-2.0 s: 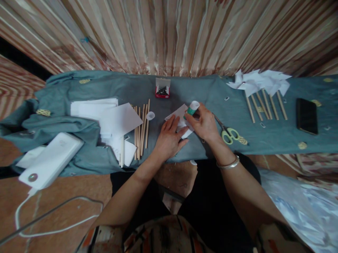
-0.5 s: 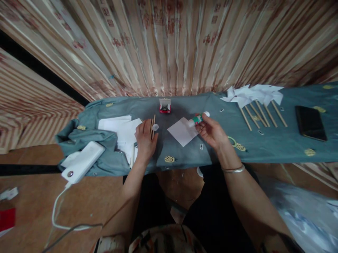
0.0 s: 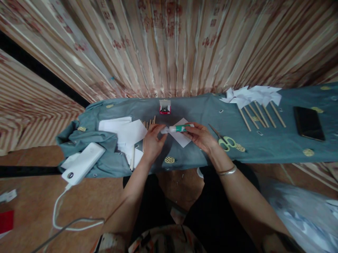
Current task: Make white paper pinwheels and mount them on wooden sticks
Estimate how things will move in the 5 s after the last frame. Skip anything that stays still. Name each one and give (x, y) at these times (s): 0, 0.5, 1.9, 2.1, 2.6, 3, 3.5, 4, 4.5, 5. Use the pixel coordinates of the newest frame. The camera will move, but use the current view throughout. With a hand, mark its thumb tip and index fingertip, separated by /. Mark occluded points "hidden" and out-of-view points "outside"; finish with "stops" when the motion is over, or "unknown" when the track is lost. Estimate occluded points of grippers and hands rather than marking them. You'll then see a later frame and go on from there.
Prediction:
white paper pinwheel sheet: (183, 134) (183, 134) (183, 132) (184, 132) (189, 142) (188, 142) stops
green and white glue stick: (180, 129) (179, 128) (165, 127) stops
left hand: (165, 133)/(165, 126) (168, 133)/(169, 126) (173, 141)/(177, 134) (179, 142)/(181, 140) (187, 154)/(188, 152) stops
right hand: (185, 128)/(187, 126) (185, 128)/(188, 126) (193, 138)/(186, 136) (193, 141)/(186, 137) (195, 156)/(192, 149) (194, 154)/(193, 151) (192, 149)/(191, 150) (191, 149)/(191, 150) (193, 148)/(189, 147) (190, 153)/(183, 148)

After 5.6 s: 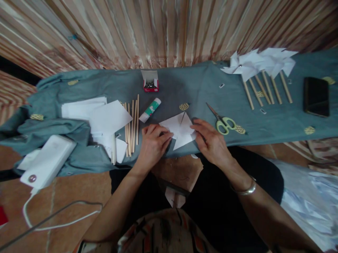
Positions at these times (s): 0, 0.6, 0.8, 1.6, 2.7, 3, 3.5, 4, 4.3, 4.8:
left hand: (172, 138)/(174, 135) (180, 148)/(182, 145) (176, 148)/(178, 145) (179, 151)/(181, 147) (178, 150)/(181, 147) (178, 150)/(182, 147) (178, 151)/(181, 147) (167, 143)/(171, 139) (181, 152)/(182, 146) (174, 150)/(175, 148)
right hand: (198, 135)/(188, 127) (198, 142)/(188, 137) (198, 144)/(188, 137) (181, 140)/(181, 140) (181, 141)/(180, 139) (182, 142)/(177, 140) (186, 143)/(176, 140) (195, 137)/(188, 135) (192, 138)/(193, 140) (195, 143)/(188, 137)

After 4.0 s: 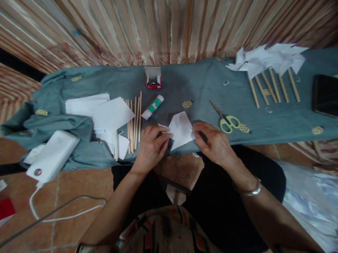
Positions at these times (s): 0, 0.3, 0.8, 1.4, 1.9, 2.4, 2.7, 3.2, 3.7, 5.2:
left hand: (170, 140)/(173, 137) (183, 149)/(184, 143) (176, 148)/(178, 145) (175, 151)/(177, 149) (179, 152)/(183, 145) (179, 151)/(183, 146) (178, 152)/(183, 147) (179, 151)/(183, 147) (179, 151)/(184, 147) (181, 149)/(183, 146)
right hand: (197, 135)/(191, 132) (194, 136)/(196, 138) (198, 141)/(191, 135) (187, 145)/(185, 142) (184, 139)/(183, 141) (184, 138)/(182, 140) (184, 139)/(182, 139) (183, 139)/(181, 139) (183, 142)/(176, 140) (202, 140)/(193, 137)

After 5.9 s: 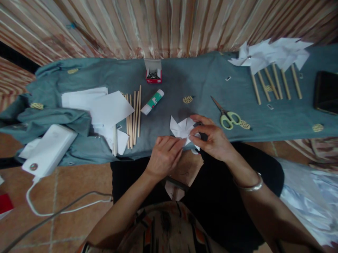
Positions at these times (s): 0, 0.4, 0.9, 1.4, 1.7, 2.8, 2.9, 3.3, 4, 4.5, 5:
left hand: (182, 149)/(186, 142) (185, 149)/(188, 145) (184, 148)/(187, 144) (184, 148)/(187, 144) (183, 148)/(187, 144) (184, 148)/(187, 144) (184, 148)/(187, 144) (184, 148)/(187, 145) (184, 147)/(187, 144) (183, 147)/(186, 145) (178, 157)/(181, 151)
right hand: (191, 137)/(190, 138) (189, 136)/(187, 136) (188, 136)/(187, 135) (187, 135)/(187, 135) (190, 137)/(190, 137) (189, 139)/(189, 140) (188, 139)/(189, 139) (188, 138)/(189, 139) (187, 138)/(183, 134) (187, 142)/(179, 134) (189, 141)/(179, 135)

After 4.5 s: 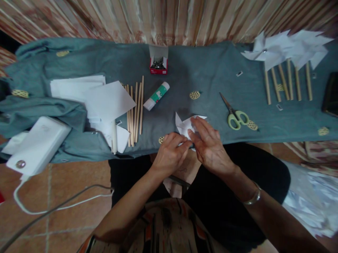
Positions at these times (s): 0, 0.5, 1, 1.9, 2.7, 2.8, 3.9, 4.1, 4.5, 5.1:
white paper pinwheel sheet: (189, 128) (188, 132) (187, 131) (187, 133) (189, 134) (190, 135) (183, 134) (171, 131) (164, 130) (159, 131)
left hand: (189, 147)/(192, 145) (183, 157)/(187, 152) (169, 173)/(173, 166) (166, 153)/(161, 136) (192, 143)/(176, 114) (193, 144)/(177, 114) (187, 140)/(178, 134) (174, 136)/(167, 130) (164, 134)/(162, 129) (159, 134)/(159, 126)
right hand: (193, 141)/(184, 133) (195, 141)/(185, 134) (194, 141)/(185, 135) (196, 130)/(206, 113) (201, 137)/(202, 117) (198, 139)/(199, 119) (207, 138)/(201, 121) (208, 135)/(203, 121) (190, 98)/(185, 98) (156, 63)/(152, 64)

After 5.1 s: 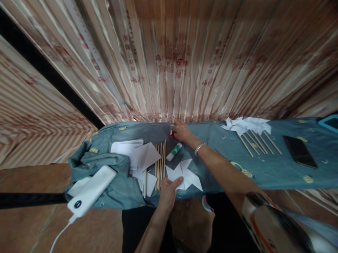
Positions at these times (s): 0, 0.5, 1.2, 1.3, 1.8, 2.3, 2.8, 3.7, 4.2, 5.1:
white paper pinwheel sheet: (183, 175) (183, 174) (183, 174) (182, 174) (183, 172) (188, 173) (197, 175) (204, 181) (204, 181) (203, 183)
small metal thumbtack: hidden hidden (182, 135) (187, 139) (204, 161) (207, 162) (212, 185) (210, 187) (210, 187) (209, 190)
left hand: (184, 176)/(182, 172) (184, 175)/(182, 172) (183, 176)/(182, 172) (184, 176)/(182, 173) (186, 176)/(181, 171) (190, 176)/(184, 171) (201, 179)/(194, 174) (214, 188)/(205, 182) (213, 189)/(204, 183) (209, 192)/(203, 184)
right hand: (176, 133)/(173, 132) (174, 131)/(171, 131) (183, 135)/(181, 137) (189, 142)/(187, 143) (205, 165)/(202, 164) (205, 166)/(204, 167) (217, 185)/(214, 185) (215, 189)/(211, 188) (215, 189)/(211, 189) (213, 191)/(212, 190)

